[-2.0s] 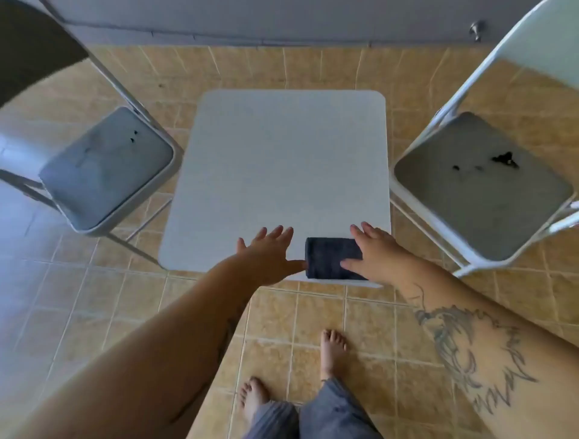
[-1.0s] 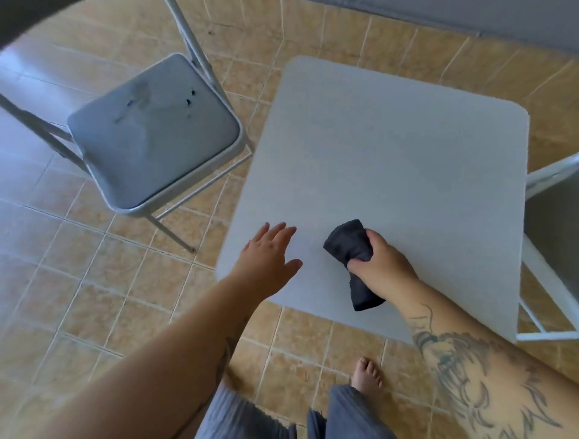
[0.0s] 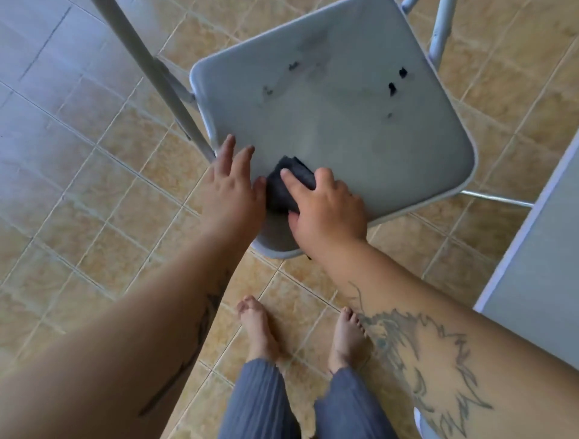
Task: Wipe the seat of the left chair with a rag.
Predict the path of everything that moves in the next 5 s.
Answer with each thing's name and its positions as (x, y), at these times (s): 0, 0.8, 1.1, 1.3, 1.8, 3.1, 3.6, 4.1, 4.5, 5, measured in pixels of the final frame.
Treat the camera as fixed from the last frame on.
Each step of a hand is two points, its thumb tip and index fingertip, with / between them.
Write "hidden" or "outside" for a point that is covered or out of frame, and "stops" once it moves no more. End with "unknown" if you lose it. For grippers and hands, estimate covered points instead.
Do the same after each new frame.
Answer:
dark gray rag: (297, 195) (312, 116) (379, 48) (288, 49) (361, 32) (301, 12) (222, 74) (261, 188) (425, 150) (322, 223)
left hand: (260, 176)/(246, 146) (269, 136)/(228, 105) (271, 133)/(229, 104) (274, 136)/(232, 107) (276, 137)/(235, 111) (275, 137)/(234, 109) (275, 137)/(236, 107) (186, 163)/(184, 148) (231, 143)/(230, 128) (243, 132)/(241, 121)
right hand: (291, 208)/(287, 165) (326, 145)/(317, 111) (388, 36)/(405, 2) (290, 47)/(290, 18) (369, 30)/(384, 5) (307, 8)/outside (224, 70)/(193, 61) (275, 193)/(243, 180) (433, 153)/(418, 111) (336, 239)/(312, 210)

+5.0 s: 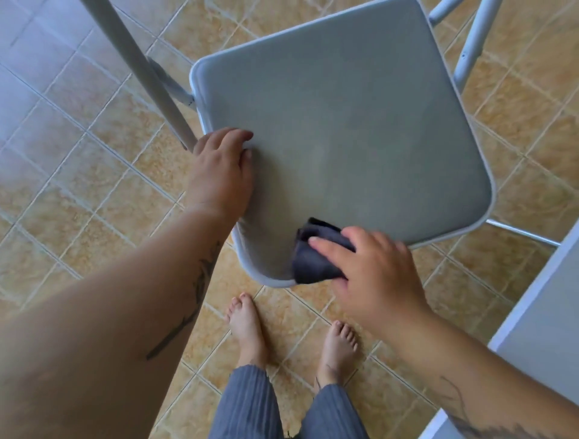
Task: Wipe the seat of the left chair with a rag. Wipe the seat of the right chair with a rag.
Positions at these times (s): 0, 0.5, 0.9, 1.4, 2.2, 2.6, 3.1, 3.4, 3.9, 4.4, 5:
dark gray rag: (324, 258) (327, 113) (392, 39) (403, 131) (545, 303) outside outside outside outside outside outside
left hand: (244, 148)/(243, 134) (283, 157)/(258, 126) (283, 155)/(258, 125) (284, 157)/(258, 129) (362, 233)/(333, 191) outside outside outside outside outside outside
right hand: (338, 278)/(314, 240) (334, 119)/(326, 80) (403, 41)/(419, 9) (411, 144)/(406, 101) (552, 315)/outside outside outside outside outside outside outside

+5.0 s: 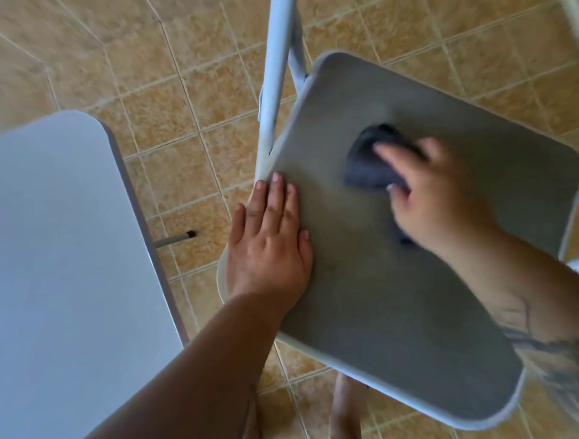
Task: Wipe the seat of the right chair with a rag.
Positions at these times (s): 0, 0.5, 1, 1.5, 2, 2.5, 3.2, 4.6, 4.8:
dark gray rag: (382, 172) (370, 193) (391, 254) (361, 292) (354, 261) (352, 210) (435, 220) (431, 336) (541, 298)
left hand: (299, 227)/(284, 186) (300, 228)/(285, 185) (298, 230)/(283, 186) (300, 228)/(286, 183) (275, 223)/(271, 179) (239, 232)/(238, 202) (318, 248)/(313, 216) (354, 250)/(326, 206) (354, 248)/(326, 203)
right hand: (393, 181)/(379, 140) (380, 212)/(366, 166) (398, 289)/(402, 235) (371, 327)/(366, 270) (366, 290)/(363, 237) (359, 224)/(364, 176) (443, 232)/(458, 188) (452, 370)/(428, 315) (550, 318)/(547, 266)

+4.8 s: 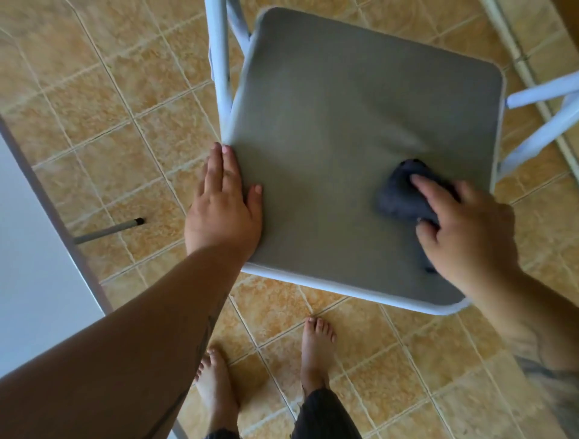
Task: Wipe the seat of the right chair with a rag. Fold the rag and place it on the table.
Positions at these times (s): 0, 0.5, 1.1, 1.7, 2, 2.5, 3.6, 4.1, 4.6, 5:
dark gray rag: (416, 201) (295, 173) (330, 158) (355, 196) (344, 192) (111, 362) outside outside outside outside
left hand: (254, 183)/(223, 145) (252, 182)/(221, 147) (254, 182)/(222, 145) (332, 190)/(296, 199) (315, 198)/(288, 192) (43, 407)/(12, 326) outside outside unknown
right hand: (424, 215)/(417, 173) (316, 199)/(292, 158) (349, 174)/(323, 148) (378, 187)/(399, 215) (361, 190)/(360, 173) (133, 342)/(125, 317) outside outside unknown

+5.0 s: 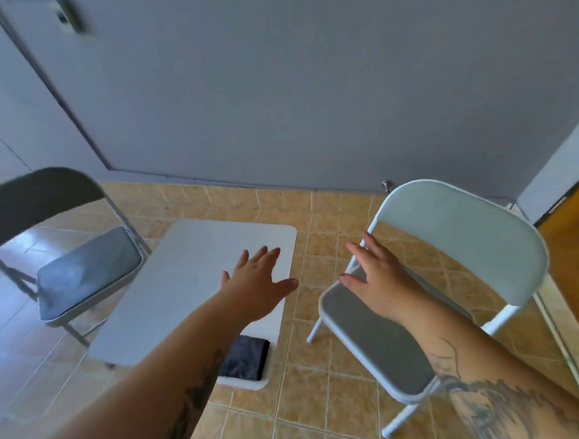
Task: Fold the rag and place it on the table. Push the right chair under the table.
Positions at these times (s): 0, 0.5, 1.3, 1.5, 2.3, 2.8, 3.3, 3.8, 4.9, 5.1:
white-framed folding chair: (407, 312) (407, 312) (407, 312) (392, 300) (335, 310) (317, 313) (317, 318) (308, 313) stops
left hand: (296, 275)/(277, 242) (449, 249)/(402, 232) (516, 202)/(480, 215) (516, 206)/(483, 216) (461, 292)/(426, 266) (404, 304)/(381, 279) (411, 312)/(384, 290) (388, 307)/(365, 284) (352, 304)/(333, 333) (352, 308)/(337, 330)
right hand: (341, 272)/(345, 239) (492, 239)/(469, 201) (494, 175)/(465, 179) (474, 193)/(450, 195) (437, 248)/(421, 243) (398, 246)/(385, 250) (402, 242)/(394, 250) (384, 239)/(376, 246) (356, 227)/(347, 229) (357, 228)/(349, 230)

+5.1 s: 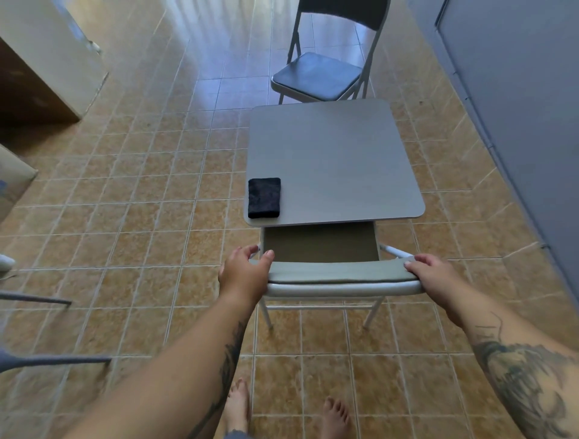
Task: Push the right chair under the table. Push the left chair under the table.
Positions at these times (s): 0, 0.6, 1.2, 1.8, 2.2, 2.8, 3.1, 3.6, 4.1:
left hand: (269, 247)/(260, 247) (263, 241)/(257, 246) (268, 255)/(274, 264) (274, 258)/(278, 265) (278, 260)/(279, 265) (172, 175)/(180, 172) (97, 99)/(115, 98) (78, 12)/(92, 14) outside
right hand: (404, 258)/(407, 256) (396, 257)/(397, 253) (403, 261)/(399, 265) (404, 260)/(403, 262) (387, 259)/(391, 252) (276, 169)/(296, 161) (197, 124)/(224, 122) outside outside

